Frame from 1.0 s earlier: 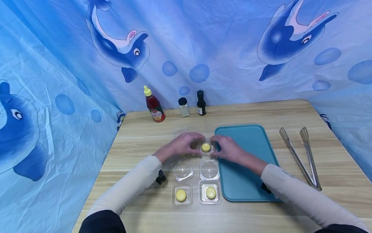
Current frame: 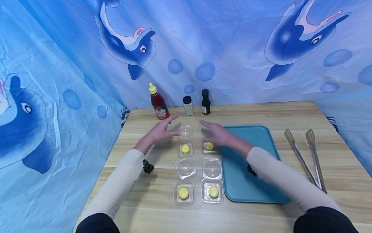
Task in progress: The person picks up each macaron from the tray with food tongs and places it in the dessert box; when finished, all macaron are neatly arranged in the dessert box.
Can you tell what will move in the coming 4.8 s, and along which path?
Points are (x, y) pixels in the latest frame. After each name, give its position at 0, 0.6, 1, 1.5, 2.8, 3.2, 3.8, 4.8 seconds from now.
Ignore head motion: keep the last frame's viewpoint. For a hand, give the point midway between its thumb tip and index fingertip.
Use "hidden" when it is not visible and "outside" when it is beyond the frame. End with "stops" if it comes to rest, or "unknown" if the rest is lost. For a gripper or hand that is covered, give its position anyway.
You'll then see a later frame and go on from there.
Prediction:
clear plastic dome lid: (186, 134) (186, 134) (186, 134) (186, 128) (185, 131) (184, 132) (184, 139) (185, 149)
left hand: (176, 124) (175, 132) (176, 132) (176, 129) (174, 131) (176, 133) (177, 141) (178, 150)
right hand: (198, 131) (188, 131) (188, 132) (189, 125) (186, 129) (186, 130) (185, 139) (185, 148)

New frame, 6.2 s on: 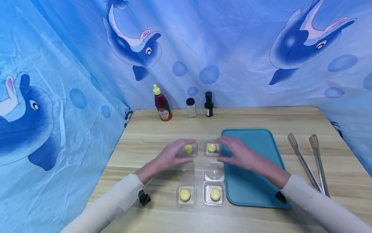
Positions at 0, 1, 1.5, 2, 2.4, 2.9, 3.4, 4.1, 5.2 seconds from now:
clear plastic dome lid: (214, 172) (214, 172) (214, 170) (213, 170) (213, 168) (213, 165) (216, 164) (211, 165) (211, 169)
left hand: (191, 152) (203, 170) (204, 171) (204, 170) (205, 169) (204, 165) (207, 163) (200, 163) (204, 169)
right hand: (213, 151) (219, 172) (218, 172) (217, 170) (217, 169) (218, 161) (220, 158) (215, 163) (213, 170)

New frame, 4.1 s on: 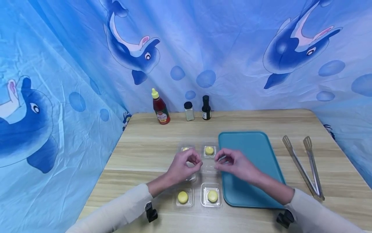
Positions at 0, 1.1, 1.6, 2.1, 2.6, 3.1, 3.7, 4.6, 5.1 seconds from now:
clear plastic dome lid: (208, 166) (208, 170) (210, 177) (212, 191) (212, 194) stops
left hand: (198, 164) (202, 170) (203, 181) (204, 192) (205, 197) (205, 199) (205, 196) (175, 169) (175, 171)
right hand: (212, 164) (211, 171) (212, 180) (214, 191) (214, 195) (213, 197) (213, 193) (191, 173) (187, 173)

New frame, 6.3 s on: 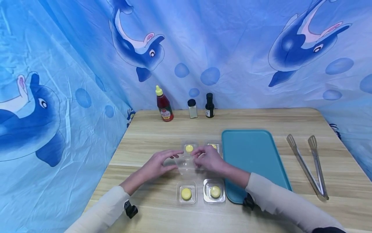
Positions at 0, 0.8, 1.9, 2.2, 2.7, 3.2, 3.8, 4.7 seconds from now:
clear plastic dome lid: (186, 165) (186, 159) (184, 158) (184, 159) (182, 165) (183, 177) (186, 192) (186, 193)
left hand: (177, 161) (175, 155) (176, 155) (177, 157) (176, 165) (177, 179) (180, 194) (181, 197)
right hand: (191, 160) (191, 156) (186, 156) (185, 157) (183, 165) (184, 177) (187, 193) (187, 197)

